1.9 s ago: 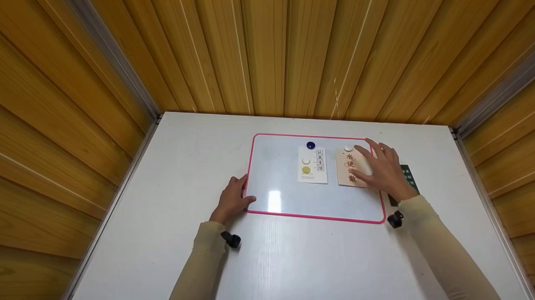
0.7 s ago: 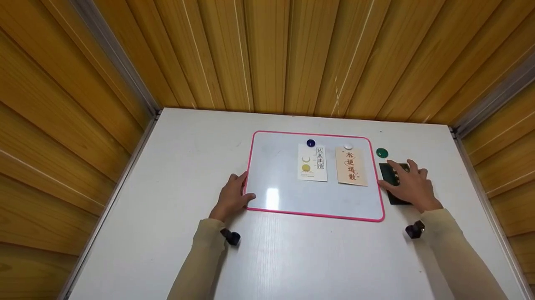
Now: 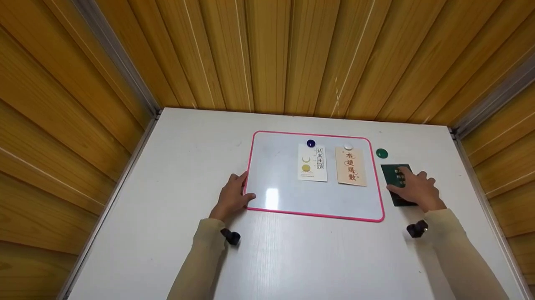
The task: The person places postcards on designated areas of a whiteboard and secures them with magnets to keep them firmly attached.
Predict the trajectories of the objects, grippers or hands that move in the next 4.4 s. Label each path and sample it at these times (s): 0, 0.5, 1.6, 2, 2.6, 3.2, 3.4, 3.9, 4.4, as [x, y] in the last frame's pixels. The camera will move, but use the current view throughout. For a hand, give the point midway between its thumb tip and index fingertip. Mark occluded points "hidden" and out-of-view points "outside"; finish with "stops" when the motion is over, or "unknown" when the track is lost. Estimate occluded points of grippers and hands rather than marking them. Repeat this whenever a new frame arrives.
dark green postcard: [400, 185] [401, 186] [403, 183] [401, 181] [398, 176] [399, 173] [398, 171] [390, 165] [380, 160]
right hand: [399, 181] [400, 182] [412, 179] [413, 178] [411, 171] [412, 169] [411, 167] [403, 162] [393, 156]

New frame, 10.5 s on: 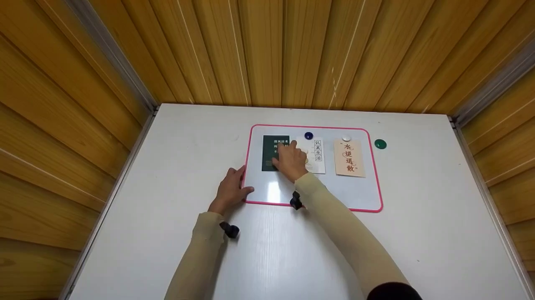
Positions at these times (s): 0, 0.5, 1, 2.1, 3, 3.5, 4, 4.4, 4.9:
right hand: [280, 156] [279, 156] [279, 155] [282, 153] [286, 149] [287, 146] [288, 147] [299, 142] [313, 141]

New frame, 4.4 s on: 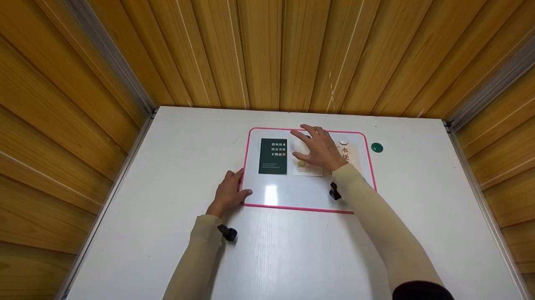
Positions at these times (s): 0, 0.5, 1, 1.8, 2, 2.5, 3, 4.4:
right hand: [297, 146] [311, 144] [326, 140] [355, 137] [362, 136] [374, 140] [377, 145] [382, 150]

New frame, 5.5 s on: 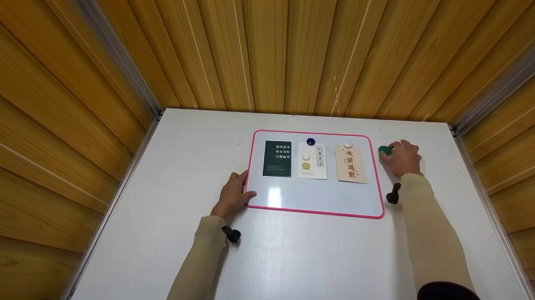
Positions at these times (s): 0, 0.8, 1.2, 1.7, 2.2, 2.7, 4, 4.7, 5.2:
round green magnet: [385, 151] [381, 146] [378, 143] [371, 138] [360, 134] [346, 132] [318, 129] [304, 129] [293, 131]
right hand: [389, 154] [386, 150] [382, 147] [376, 143] [363, 139] [350, 137] [322, 134] [307, 133] [297, 135]

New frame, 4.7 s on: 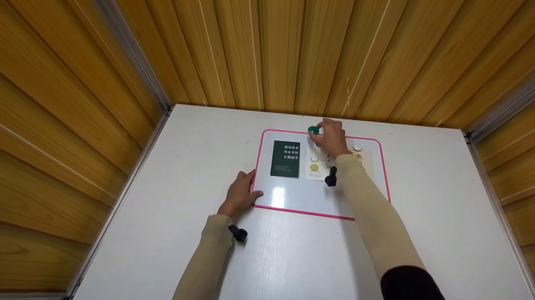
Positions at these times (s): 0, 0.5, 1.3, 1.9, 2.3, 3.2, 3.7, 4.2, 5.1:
round green magnet: [313, 130] [303, 132] [292, 137] [290, 139] stops
right hand: [317, 135] [306, 136] [295, 141] [293, 143] [293, 143] [293, 144] [291, 142] [283, 141] [291, 151]

